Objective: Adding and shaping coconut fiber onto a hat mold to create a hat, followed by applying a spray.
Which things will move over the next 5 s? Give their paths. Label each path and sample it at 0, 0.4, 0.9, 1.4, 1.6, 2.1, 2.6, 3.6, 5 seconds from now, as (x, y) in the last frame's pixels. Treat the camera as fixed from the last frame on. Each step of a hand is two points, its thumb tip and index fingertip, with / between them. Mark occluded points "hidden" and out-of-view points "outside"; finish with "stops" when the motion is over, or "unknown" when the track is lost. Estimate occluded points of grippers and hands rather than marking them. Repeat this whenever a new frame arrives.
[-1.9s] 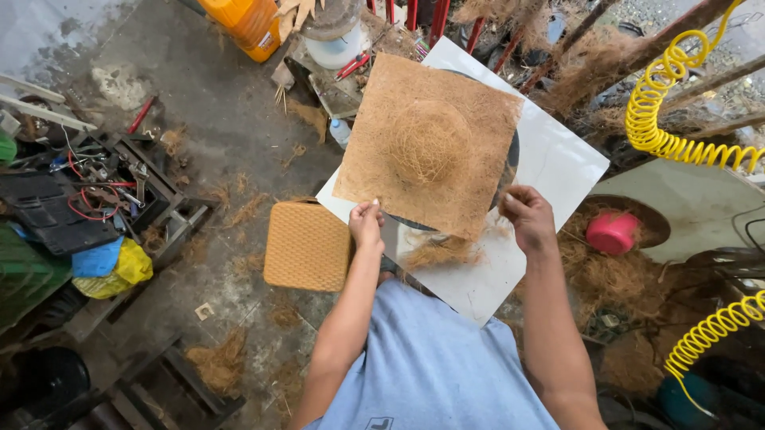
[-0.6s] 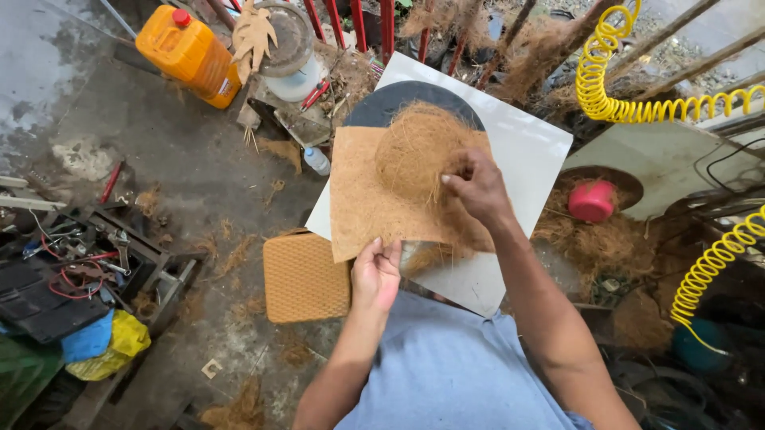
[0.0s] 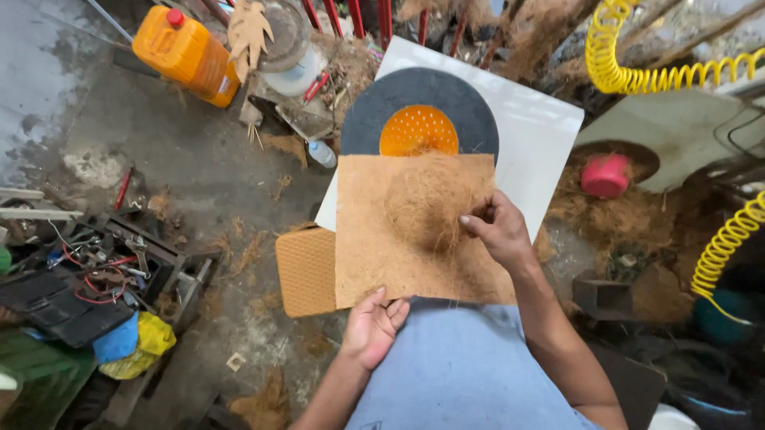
square brown hat mold with dome: (421, 221) (428, 222) (434, 211) (434, 211) (434, 211) (434, 211) (434, 211) (432, 196) (424, 129)
tuft of coconut fiber: (451, 233) (446, 246) (441, 250) (446, 251) (446, 252) (448, 247) (459, 243) hidden hidden
left hand: (386, 291)/(382, 294) (378, 308)/(388, 307) (437, 251)/(436, 244) (433, 251)/(425, 240) (447, 252)/(448, 251) (439, 243)/(441, 229) (455, 257)/(467, 238) (352, 238)/(329, 213) (407, 163)/(406, 155)
right hand: (462, 217)/(476, 215) (453, 230)/(465, 224) (446, 237)/(454, 227) (457, 241)/(457, 224) (447, 242)/(448, 236) (455, 236)/(455, 236) (457, 244)/(460, 234) (520, 222)/(524, 200) (443, 156)/(441, 157)

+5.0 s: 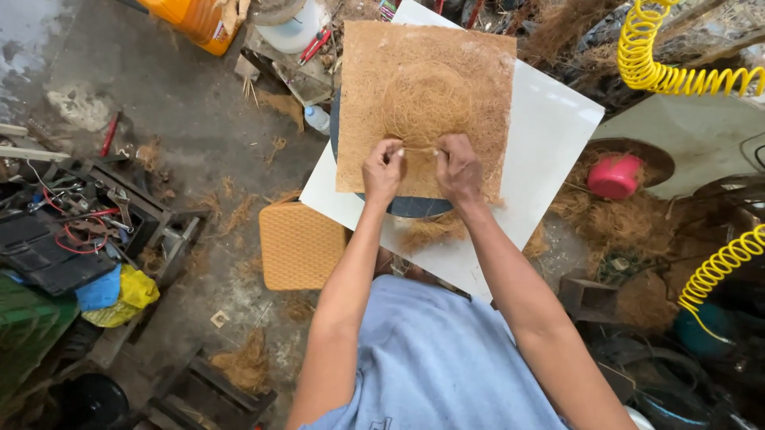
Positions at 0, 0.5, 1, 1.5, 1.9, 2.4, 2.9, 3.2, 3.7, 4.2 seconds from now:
loose pile of coconut fiber: (433, 231) (433, 231) (433, 231) (433, 231) (433, 231) (433, 231) (446, 235) (452, 243) (450, 244) (453, 226)
tuft of coconut fiber: hidden hidden hidden hidden hidden hidden hidden hidden (484, 241) (610, 215)
left hand: (401, 151)/(401, 142) (431, 157)/(429, 142) (477, 135)/(476, 91) (476, 118)/(469, 76) (475, 120)/(467, 74) (451, 205)/(443, 186) (447, 238)/(447, 229) (451, 238)/(449, 237) (449, 239)/(450, 236) (448, 229)/(439, 221)
right hand: (442, 148)/(438, 149) (449, 164)/(447, 157) (481, 106)/(484, 91) (490, 98)/(486, 102) (548, 81)/(544, 84) (512, 212)/(516, 202) (474, 227)/(469, 224) (473, 236)/(472, 231) (506, 251)/(501, 246) (637, 243)/(641, 238)

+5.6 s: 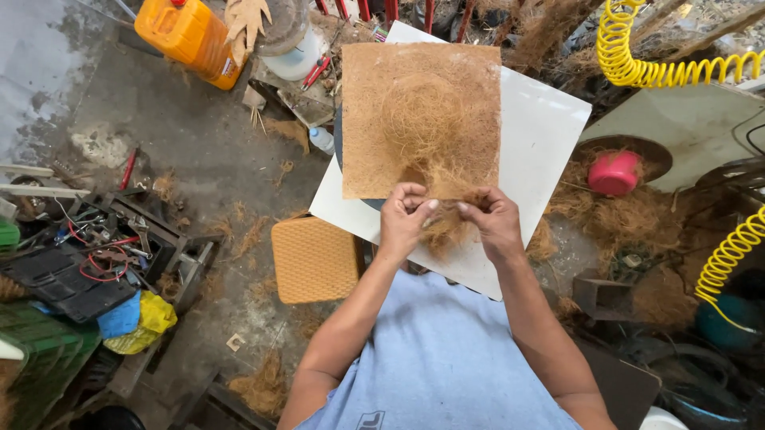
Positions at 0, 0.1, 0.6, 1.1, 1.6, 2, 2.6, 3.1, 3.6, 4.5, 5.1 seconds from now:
square brown hat mold with dome: (421, 121) (421, 121) (421, 121) (421, 121) (421, 121) (425, 124) (437, 134) stops
tuft of coconut fiber: (446, 186) (446, 187) (437, 199) (436, 211) (488, 207) (517, 185) (427, 174) (427, 174) (428, 177) (428, 168) (441, 160)
left hand: (436, 202)/(423, 189) (435, 201)/(423, 187) (433, 198)/(421, 178) (431, 196)/(430, 192) (365, 198)/(344, 201) (365, 190)/(353, 183) (422, 186)/(414, 170) (418, 173)/(417, 162) (422, 183)/(417, 164) (405, 156)/(398, 147) (432, 145)/(444, 147)
right hand: (456, 207)/(465, 192) (455, 207)/(464, 195) (441, 219)/(449, 202) (435, 226)/(435, 213) (494, 205)/(497, 192) (512, 184)/(517, 172) (431, 178)/(436, 166) (428, 188)/(437, 172) (426, 189)/(439, 176) (447, 176)/(451, 172) (455, 189)/(465, 182)

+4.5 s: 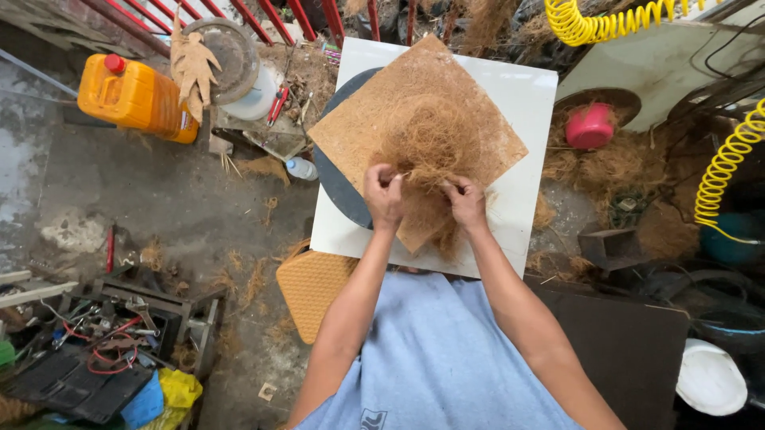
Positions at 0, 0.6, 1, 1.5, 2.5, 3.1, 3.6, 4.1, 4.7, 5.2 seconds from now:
loose pile of coconut fiber: (447, 241) (447, 241) (447, 241) (447, 241) (493, 251) (502, 260) (479, 232) (469, 244) (457, 258) (457, 258)
tuft of coconut fiber: (424, 177) (437, 168) (429, 173) hidden hidden hidden hidden hidden hidden hidden
tuft of coconut fiber: hidden hidden hidden hidden hidden (522, 242) (620, 185) (520, 195) (463, 189) (426, 192)
left hand: (399, 173)/(390, 166) (427, 157)/(438, 156) (424, 156)/(438, 158) (355, 195)/(356, 195) (485, 255)/(493, 230) (502, 247)/(501, 243) (478, 247)/(466, 231) (524, 219)/(514, 211) (465, 212)/(442, 199) (425, 200)/(422, 204)
right hand: (444, 180)/(446, 174) (456, 191)/(464, 181) (433, 185)/(431, 185) (508, 219)/(509, 213) (496, 258)/(500, 243) (534, 236)/(528, 229) (639, 176)/(638, 169) (542, 199)/(541, 185) (470, 213)/(475, 185) (447, 195)/(443, 195)

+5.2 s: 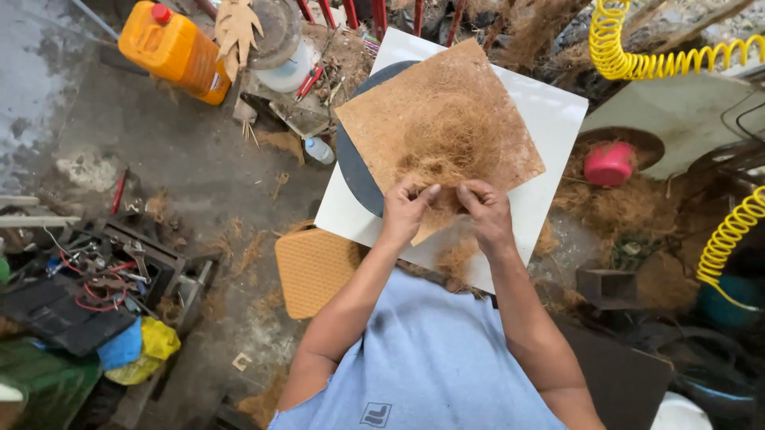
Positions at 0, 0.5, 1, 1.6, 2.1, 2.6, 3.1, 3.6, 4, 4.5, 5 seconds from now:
tuft of coconut fiber: (440, 179) (431, 173) (440, 169) (436, 181) (444, 179) (442, 182) (441, 180) (445, 194) (464, 192) (533, 204) (457, 200)
left hand: (437, 186)/(433, 191) (430, 186)/(418, 174) (439, 187)/(422, 153) (427, 179)/(393, 139) (430, 179)/(429, 178) (419, 180)/(419, 180) (443, 189)/(433, 172) (438, 192)/(436, 187) (392, 200)/(383, 198) (429, 230)/(418, 222) (460, 211)/(454, 191)
right hand: (459, 187)/(456, 186) (452, 175)/(451, 171) (458, 175)/(461, 170) (456, 186)/(454, 179) (459, 189)/(465, 172) (465, 192)/(470, 176) (467, 186)/(469, 174) (456, 187)/(457, 183) (474, 196)/(479, 182) (536, 202)/(542, 194) (467, 200)/(472, 195)

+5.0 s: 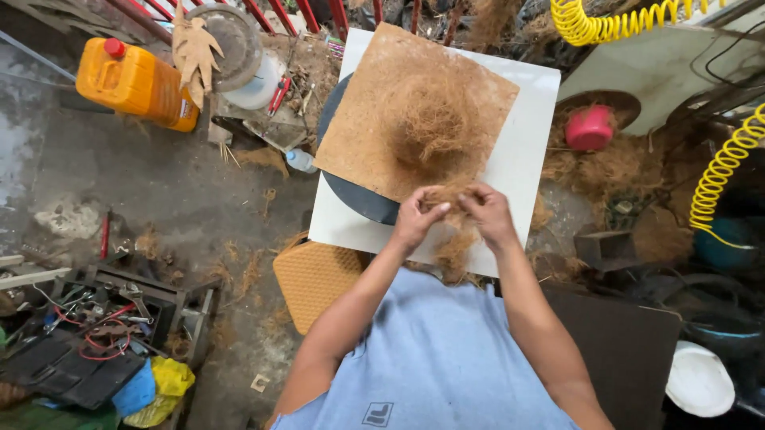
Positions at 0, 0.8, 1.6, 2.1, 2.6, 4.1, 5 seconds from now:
tuft of coconut fiber: (447, 195) (420, 192) (406, 175) (410, 170) (407, 170) (401, 170) (419, 159)
left hand: (452, 205)/(443, 186) (403, 186)/(404, 186) (405, 191)/(395, 155) (402, 182)/(388, 165) (405, 184)/(389, 164) (397, 182)/(383, 163) (410, 152)/(408, 140)
right hand: (457, 193)/(462, 187) (430, 187)/(433, 176) (409, 184)/(414, 171) (428, 168)/(430, 165) (415, 173)/(427, 161) (408, 178)/(415, 165) (419, 169)/(430, 157)

